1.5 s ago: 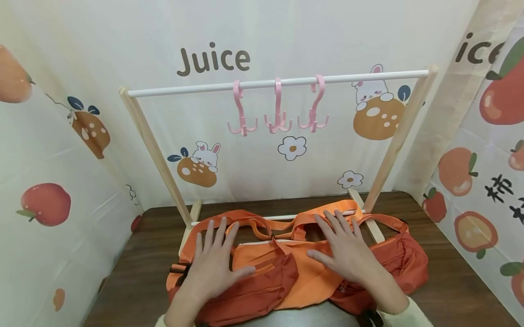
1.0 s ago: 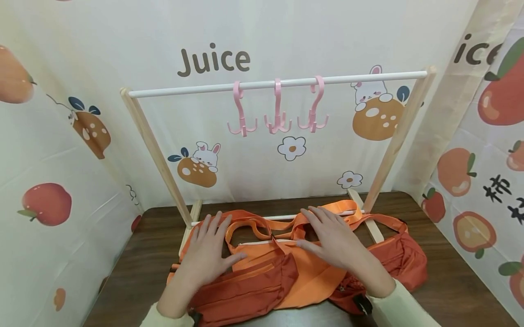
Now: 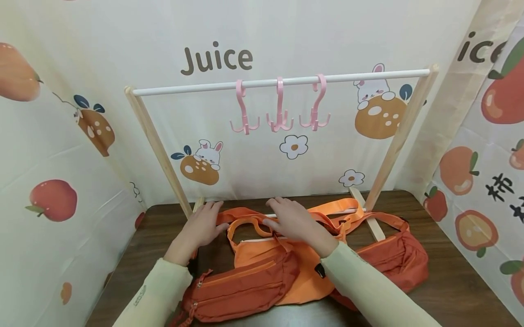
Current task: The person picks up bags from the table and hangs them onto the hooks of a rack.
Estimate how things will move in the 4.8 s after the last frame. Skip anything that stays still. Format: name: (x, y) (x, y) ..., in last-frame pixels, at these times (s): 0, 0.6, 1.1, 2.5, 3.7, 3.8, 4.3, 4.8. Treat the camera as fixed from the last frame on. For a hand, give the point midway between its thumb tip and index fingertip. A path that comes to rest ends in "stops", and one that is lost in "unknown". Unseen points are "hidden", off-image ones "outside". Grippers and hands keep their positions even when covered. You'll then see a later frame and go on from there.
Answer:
rust-red waist bag with orange zippers: (242, 285) (242, 285) (242, 286) (235, 285) (247, 221) (247, 220) (252, 205) (255, 204)
left hand: (224, 215) (219, 220) (216, 222) (199, 213) (197, 123) (198, 116) (207, 103) (212, 106)
right hand: (265, 215) (261, 219) (263, 213) (273, 188) (270, 141) (271, 136) (272, 124) (273, 124)

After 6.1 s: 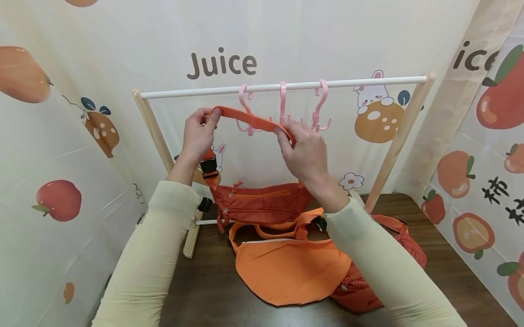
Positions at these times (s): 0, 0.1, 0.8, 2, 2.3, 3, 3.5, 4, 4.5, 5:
rust-red waist bag with orange zippers: (261, 203) (261, 204) (250, 210) (246, 205) (249, 205) (255, 200) stops
left hand: (219, 110) (219, 113) (217, 130) (210, 165) (208, 168) (214, 184) (254, 209) (273, 225) stops
right hand: (277, 128) (276, 130) (275, 146) (276, 168) (281, 172) (297, 187) (302, 200) (291, 225) (290, 233) (289, 230)

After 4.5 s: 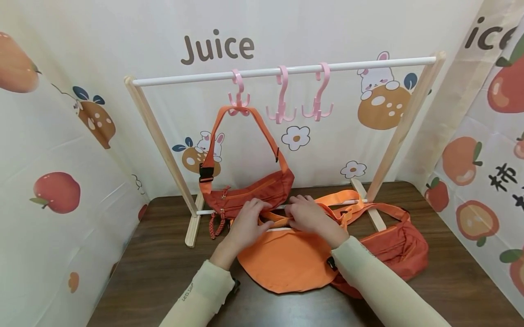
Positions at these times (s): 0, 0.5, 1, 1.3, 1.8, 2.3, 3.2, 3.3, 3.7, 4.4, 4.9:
left hand: (273, 217) (272, 219) (274, 219) (275, 222) (272, 221) (275, 214) (265, 194) (263, 191) (266, 181) (247, 169) (251, 161)
right hand: (291, 223) (290, 221) (291, 219) (291, 216) (290, 208) (286, 192) (280, 182) (280, 182) (274, 181) (287, 170) (292, 155)

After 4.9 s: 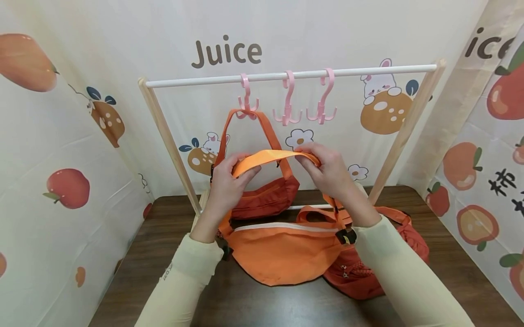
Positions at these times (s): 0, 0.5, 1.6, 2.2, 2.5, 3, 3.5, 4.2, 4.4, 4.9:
bright orange bag with white zipper: (285, 253) (283, 247) (276, 218) (281, 208) (281, 208) (277, 212) (274, 214) stops
left hand: (256, 162) (255, 146) (259, 118) (261, 114) (261, 112) (258, 117) (254, 122) (249, 140) (248, 146) (254, 149)
right hand: (296, 156) (300, 140) (308, 102) (308, 95) (307, 95) (304, 103) (300, 112) (300, 127) (301, 135) (298, 139)

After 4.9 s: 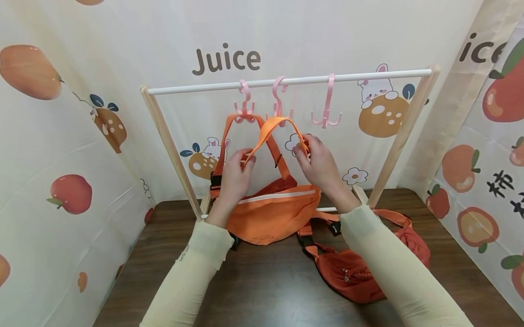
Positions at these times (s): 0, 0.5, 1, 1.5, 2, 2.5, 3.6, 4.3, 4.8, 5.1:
rust-red waist bag with braided zipper pulls: (355, 276) (355, 276) (355, 276) (355, 276) (355, 276) (355, 276) (355, 276) (363, 260) (357, 257) (353, 251)
left hand: (254, 153) (259, 160) (257, 162) (252, 167) (248, 176) (256, 191) (281, 214) (296, 231) stops
right hand: (297, 143) (295, 148) (302, 153) (317, 163) (332, 180) (344, 195) (354, 222) (354, 229) (357, 222) (358, 218)

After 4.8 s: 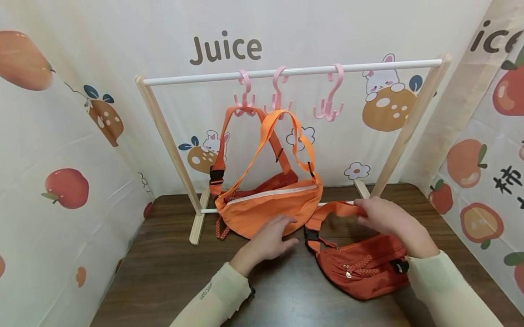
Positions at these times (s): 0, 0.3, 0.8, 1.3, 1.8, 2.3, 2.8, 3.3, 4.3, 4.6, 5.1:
rust-red waist bag with braided zipper pulls: (368, 265) (366, 264) (356, 271) (350, 278) (340, 271) (328, 266) (316, 260) (324, 240) (336, 199) (335, 195) (337, 193)
left hand: (299, 232) (300, 228) (318, 223) (322, 233) (306, 207) (292, 191) (284, 180) (292, 168) (303, 132) (304, 127) (306, 126)
right hand: (359, 218) (361, 214) (350, 209) (335, 196) (335, 181) (333, 183) (337, 176) (345, 159) (370, 90) (365, 84) (357, 82)

